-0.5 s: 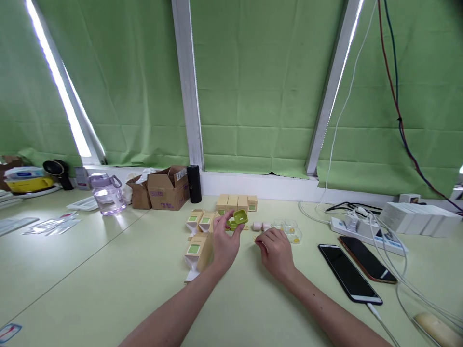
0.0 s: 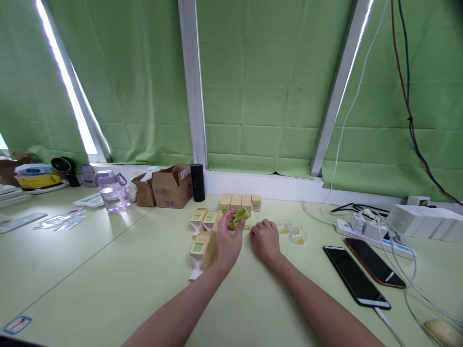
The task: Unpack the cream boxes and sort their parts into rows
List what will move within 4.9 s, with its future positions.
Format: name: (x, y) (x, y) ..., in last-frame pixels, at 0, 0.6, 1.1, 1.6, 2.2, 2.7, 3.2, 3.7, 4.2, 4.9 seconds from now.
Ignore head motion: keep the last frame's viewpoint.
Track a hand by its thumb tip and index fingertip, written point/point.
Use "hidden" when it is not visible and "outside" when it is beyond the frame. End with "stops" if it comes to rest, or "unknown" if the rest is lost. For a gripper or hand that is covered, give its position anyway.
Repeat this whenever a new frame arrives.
green plastic lid: (240, 216) (242, 216) (248, 221) (244, 218) (240, 233) stops
left hand: (243, 220)/(236, 214) (240, 216)/(239, 222) (245, 222)/(243, 227) (242, 226)/(243, 228) (233, 242)/(237, 245) (230, 240)/(235, 243) (232, 241)/(238, 238) (245, 259)/(249, 261) (247, 258)/(250, 263) (251, 259)/(252, 264)
right hand: (255, 233)/(253, 236) (250, 246)/(250, 247) (255, 255)/(254, 260) (258, 253)/(256, 259) (258, 253)/(257, 259) (256, 257)/(253, 256) (252, 253)/(249, 244) (260, 252)/(252, 241) (269, 217)/(264, 210) (261, 208)/(256, 198)

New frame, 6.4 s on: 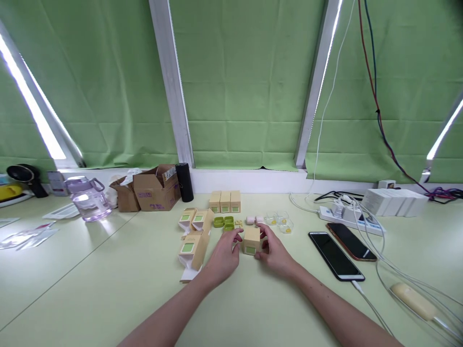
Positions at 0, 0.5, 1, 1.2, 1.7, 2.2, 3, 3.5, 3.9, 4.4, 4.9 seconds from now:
left hand: (237, 244)/(243, 232) (238, 250)/(244, 232) (239, 250)/(243, 236) (239, 250)/(244, 237) (239, 250)/(244, 239) (238, 248)/(243, 248) (251, 250)/(243, 230) (256, 250)/(245, 234) (254, 251)/(246, 238) (244, 246)/(251, 235) (244, 245)/(252, 236)
right hand: (259, 255)/(256, 227) (261, 254)/(254, 228) (262, 248)/(259, 228) (263, 245)/(261, 229) (265, 238)/(264, 230) (266, 235)/(264, 227) (266, 229)/(263, 226) (266, 229)/(263, 227) (268, 231)/(265, 225) (263, 250)/(263, 230) (262, 249)/(261, 230)

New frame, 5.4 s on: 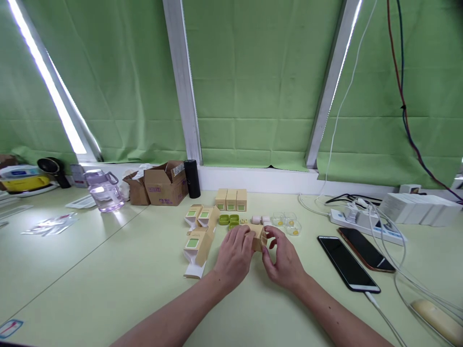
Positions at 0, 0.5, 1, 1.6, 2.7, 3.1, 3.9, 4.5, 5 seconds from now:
cream box with green label: (257, 236) (256, 237) (255, 235) (256, 235) (254, 234) (253, 234) (255, 238) (251, 234) (244, 222)
clear container with green lid: hidden hidden hidden hidden (254, 235) (254, 235) (261, 240) (266, 236) (273, 238)
left hand: (249, 246)/(256, 235) (248, 248)/(254, 229) (246, 249)/(255, 230) (247, 247)/(255, 232) (246, 247)/(250, 224) (245, 248)/(250, 225) (250, 249)/(259, 228) (246, 244)/(254, 224) (242, 234)/(239, 214)
right hand: (266, 248)/(266, 230) (269, 243)/(268, 229) (267, 257)/(252, 254) (282, 235)/(274, 228) (271, 245)/(263, 238) (267, 246)/(260, 237) (267, 238)/(266, 243) (276, 231)/(275, 235) (280, 229)/(279, 235)

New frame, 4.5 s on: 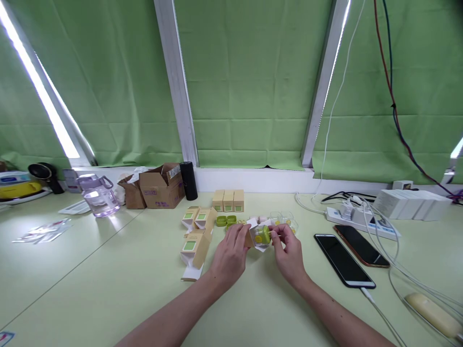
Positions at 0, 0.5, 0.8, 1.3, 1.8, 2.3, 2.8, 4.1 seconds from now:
cream box with green label: (248, 235) (241, 223) (238, 219) (239, 220) (241, 224) (245, 229) (251, 235) (255, 229)
clear container with green lid: (263, 236) (269, 238) (262, 251) (260, 256) stops
left hand: (244, 245)/(251, 225) (239, 235)/(236, 215) (237, 229)/(226, 211) (234, 223)/(230, 219) (233, 224)/(237, 222) (239, 226)/(242, 223) (243, 228)/(244, 223) (253, 242)/(249, 226)
right hand: (273, 231)/(271, 235) (276, 229)/(276, 234) (264, 240)/(267, 245) (262, 248)/(262, 250) (262, 250)/(261, 250) (261, 241)/(258, 233) (259, 241)/(258, 236) (260, 237)/(259, 231)

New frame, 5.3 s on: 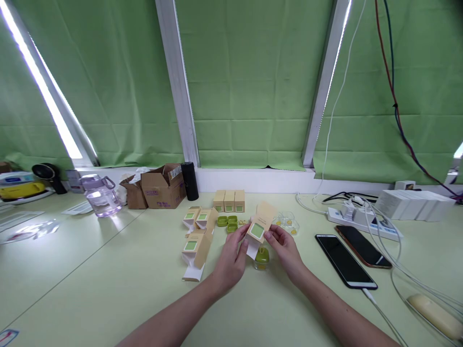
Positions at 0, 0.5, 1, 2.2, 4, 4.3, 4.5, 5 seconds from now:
cream box with green label: (260, 227) (258, 227) (259, 228) (260, 236) (259, 238) (261, 238) (250, 212) (175, 222)
left hand: (249, 241)/(250, 226) (252, 242)/(250, 228) (254, 242)/(251, 229) (253, 243)/(254, 231) (239, 241)/(248, 244) (238, 241)/(249, 242) (232, 226)/(234, 227) (169, 225)/(159, 236)

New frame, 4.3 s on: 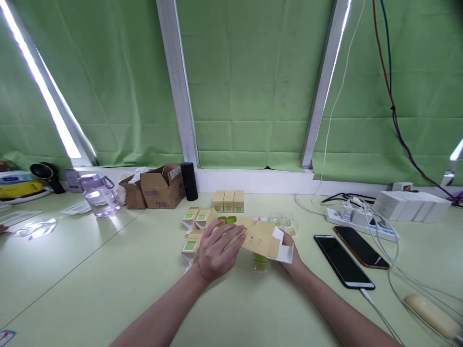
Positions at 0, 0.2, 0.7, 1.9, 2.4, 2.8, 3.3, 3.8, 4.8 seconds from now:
cream box with green label: (260, 238) (249, 212) (174, 222) (177, 250) stops
clear container with green lid: (260, 261) (260, 261) (260, 261) (260, 261) (260, 261) (260, 261) (260, 261) (257, 248) (260, 235)
left hand: (237, 241)/(248, 242) (232, 226)/(233, 227) (168, 224)/(158, 236) (174, 251)/(166, 261) (203, 252)/(209, 244) (206, 249)/(210, 241) (252, 264)/(254, 240) (257, 254)/(254, 241) (250, 238)/(254, 234)

